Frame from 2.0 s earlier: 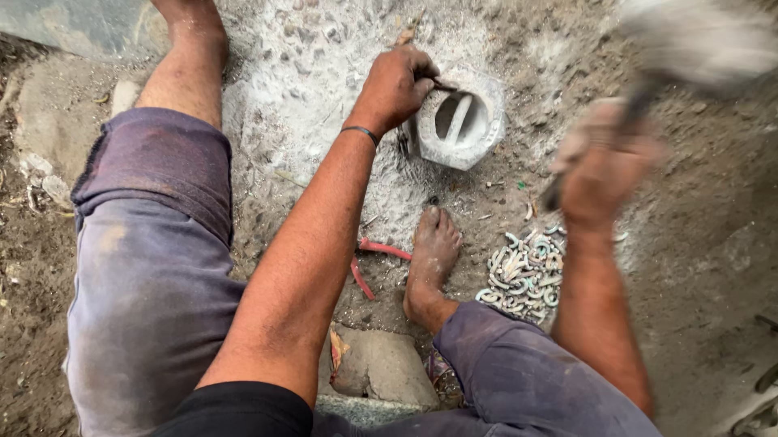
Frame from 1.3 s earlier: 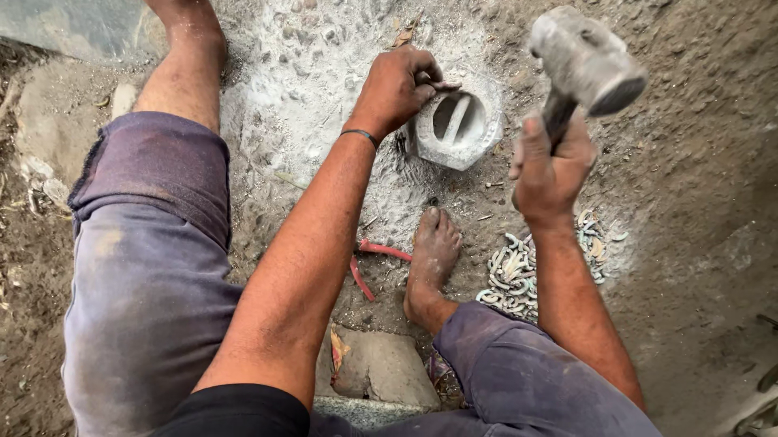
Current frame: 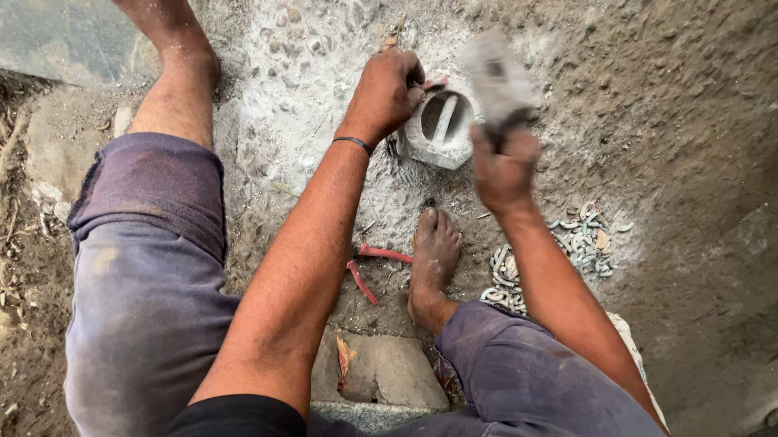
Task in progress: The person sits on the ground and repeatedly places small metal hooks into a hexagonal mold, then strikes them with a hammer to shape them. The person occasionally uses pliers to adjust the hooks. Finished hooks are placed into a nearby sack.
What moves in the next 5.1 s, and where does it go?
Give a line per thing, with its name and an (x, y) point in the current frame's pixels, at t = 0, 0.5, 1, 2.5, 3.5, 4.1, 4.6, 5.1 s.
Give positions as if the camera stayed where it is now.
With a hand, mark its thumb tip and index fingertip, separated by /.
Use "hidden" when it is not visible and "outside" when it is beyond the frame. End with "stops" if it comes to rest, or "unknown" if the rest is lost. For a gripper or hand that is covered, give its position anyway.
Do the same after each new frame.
steel-handled hammer: (501, 103) (534, 122) (446, 190) (432, 246) stops
small pinkish metal hook: (434, 84) (436, 92) (433, 88) (471, 130) hidden (505, 165) (506, 183) hidden
left hand: (419, 86)/(414, 83) (419, 86)/(413, 82) (425, 85)/(413, 80) (463, 109)/(448, 78) (471, 135)/(454, 104) (499, 181)/(500, 167) (493, 181)/(500, 163) (472, 127)/(474, 87)
right hand: (473, 120)/(483, 147) (499, 135)/(501, 144) (451, 201)/(462, 202) (476, 152)/(477, 151) (479, 158)/(481, 157) (505, 178)/(509, 167) (493, 196)/(515, 181) (470, 169)/(474, 174)

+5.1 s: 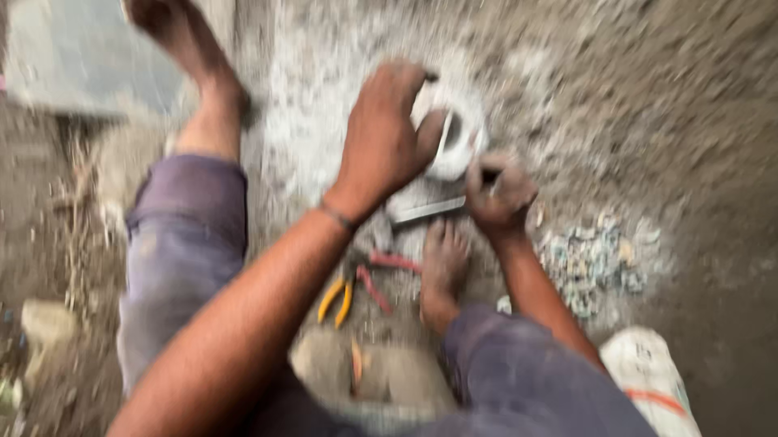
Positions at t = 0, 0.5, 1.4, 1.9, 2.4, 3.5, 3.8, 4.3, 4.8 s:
steel-handled hammer: (413, 214) (413, 214) (413, 214) (384, 231) (442, 135) (416, 215) (414, 232) stops
white sack with orange stripe: (647, 386) (647, 386) (647, 386) (647, 386) (647, 386) (647, 386) (647, 386) (647, 386) outside
small pinkish metal hook: hidden hidden (415, 110) (406, 105) (410, 110) hidden hidden (477, 255) hidden
left hand: (435, 114)/(428, 79) (434, 127)/(429, 114) (404, 114)/(399, 112) (393, 111)/(392, 103) (397, 112)/(398, 102) (415, 119)/(410, 110) (389, 143)/(396, 141) (483, 262)/(498, 225) (390, 225)/(388, 196)
right hand: (464, 167)/(467, 171) (470, 168)/(474, 171) (440, 184)/(443, 178) (417, 246)/(432, 229) (462, 155)/(465, 176) (417, 242)/(424, 250) (434, 227)/(448, 228) (473, 255)/(469, 247) (621, 432)/(603, 424)

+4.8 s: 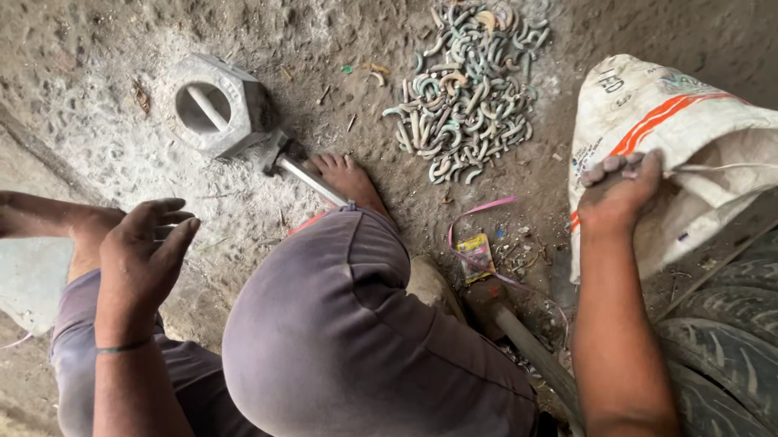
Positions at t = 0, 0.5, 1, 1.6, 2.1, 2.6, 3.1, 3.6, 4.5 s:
steel-handled hammer: (294, 169) (294, 169) (294, 169) (294, 169) (294, 169) (294, 169) (294, 169) (285, 139) (267, 79)
white sack with orange stripe: (669, 158) (622, 156) (613, 149) (488, 79) stops
small pale green metal hook: hidden hidden hidden hidden (439, 187) (419, 175) hidden hidden (192, 89)
left hand: (195, 218)/(181, 200) (207, 219)/(190, 198) (209, 218)/(194, 196) (224, 218)/(208, 195) (239, 221)/(225, 198) (238, 214)/(228, 189) (244, 164)/(243, 158) (185, 104)/(165, 83) (189, 96)/(181, 93)
right hand: (662, 146)/(636, 157) (629, 160)/(616, 165) (658, 116)/(667, 115) (468, 174)/(470, 172) (429, 194)/(441, 184) (423, 181)/(426, 178) (272, 154)/(268, 149) (323, 180)/(322, 167) (272, 107)/(287, 112)

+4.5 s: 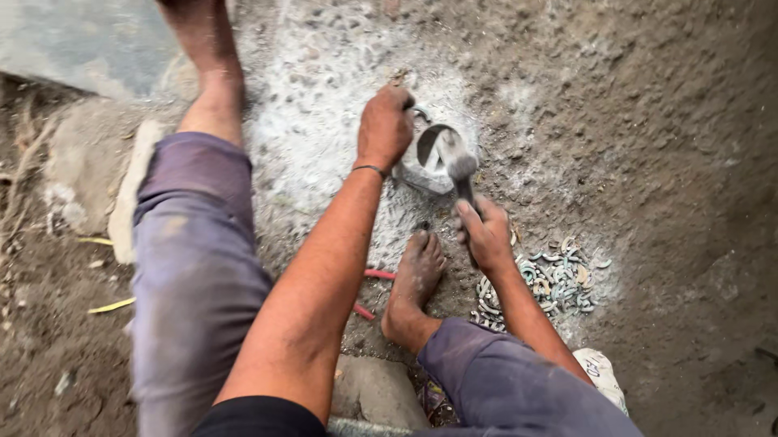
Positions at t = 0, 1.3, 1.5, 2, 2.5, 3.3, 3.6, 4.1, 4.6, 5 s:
steel-handled hammer: (459, 172) (459, 128) (506, 124) (467, 128) (446, 131) (455, 143) (487, 122) (451, 148) (456, 144) (472, 154)
left hand: (411, 110)/(411, 103) (410, 114)/(414, 106) (408, 114)/(412, 106) (415, 117)/(412, 111) (415, 122)/(411, 113) (423, 127)/(415, 118) (420, 123)/(418, 116) (417, 120)/(412, 113) (417, 121)/(411, 118) (415, 122)/(408, 119)
right hand: (460, 203)/(456, 211) (458, 160)/(458, 177) (482, 158)/(475, 167) (462, 164)/(457, 176) (445, 163)/(457, 178) (448, 168)/(457, 184) (477, 160)/(477, 174) (446, 174)/(455, 188) (453, 170)/(457, 184) (464, 181)/(466, 197)

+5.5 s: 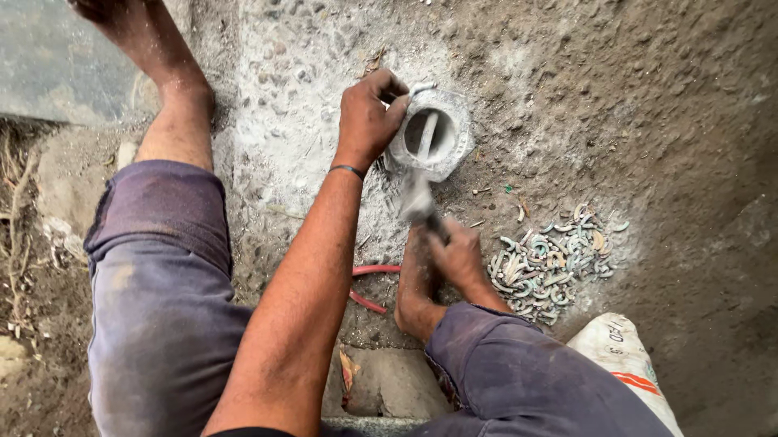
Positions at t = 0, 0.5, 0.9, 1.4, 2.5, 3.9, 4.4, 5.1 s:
steel-handled hammer: (425, 210) (403, 220) stops
small pale green metal hook: (421, 89) (465, 131) (473, 136) (467, 152) hidden (463, 149) (467, 153) (567, 332)
left hand: (406, 96)/(401, 91) (462, 140)/(466, 143) (347, 52)/(349, 56) (365, 62)/(368, 63) (366, 69)/(369, 72) (433, 113)/(431, 125) (452, 98)/(458, 112) (331, 82)/(320, 71)
right hand: (427, 227)/(438, 232) (476, 138)/(473, 121) (469, 145)/(479, 145) (456, 159)/(466, 160) (465, 162)/(473, 162) (466, 163)/(473, 164) (472, 157)/(477, 156) (565, 337)/(558, 324)

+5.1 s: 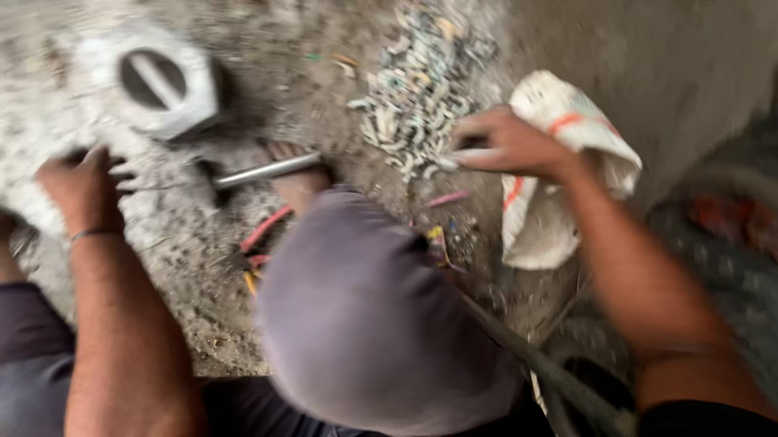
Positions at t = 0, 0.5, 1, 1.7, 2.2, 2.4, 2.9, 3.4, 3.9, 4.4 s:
steel-handled hammer: (241, 177) (241, 177) (241, 177) (241, 177) (241, 177) (263, 192) (229, 142) (187, 91) (184, 104) (183, 96)
white sack with orange stripe: (562, 176) (573, 160) (566, 140) stops
small whitish metal hook: hidden hidden hidden (464, 125) (191, 110) (153, 119) (164, 98) (169, 100) (158, 104) (160, 101)
thin wire strand: (156, 186) (152, 197) (174, 190) hidden hidden hidden hidden hidden hidden hidden
left hand: (109, 146)/(101, 145) (125, 176)/(123, 173) (171, 184)/(164, 177) (207, 154)/(205, 148) (192, 105)/(194, 105) (136, 122)/(131, 116) (158, 109)/(162, 110) (163, 109)/(165, 112) (164, 115)/(149, 107) (173, 115)/(154, 111)
right hand: (457, 162)/(451, 155) (566, 154)/(578, 146) (475, 135)/(479, 129) (458, 136)/(467, 136) (273, 145)/(264, 113) (295, 196)/(286, 170) (270, 149)/(278, 147) (223, 108)/(253, 121) (216, 123)/(249, 131) (212, 107)/(233, 114)

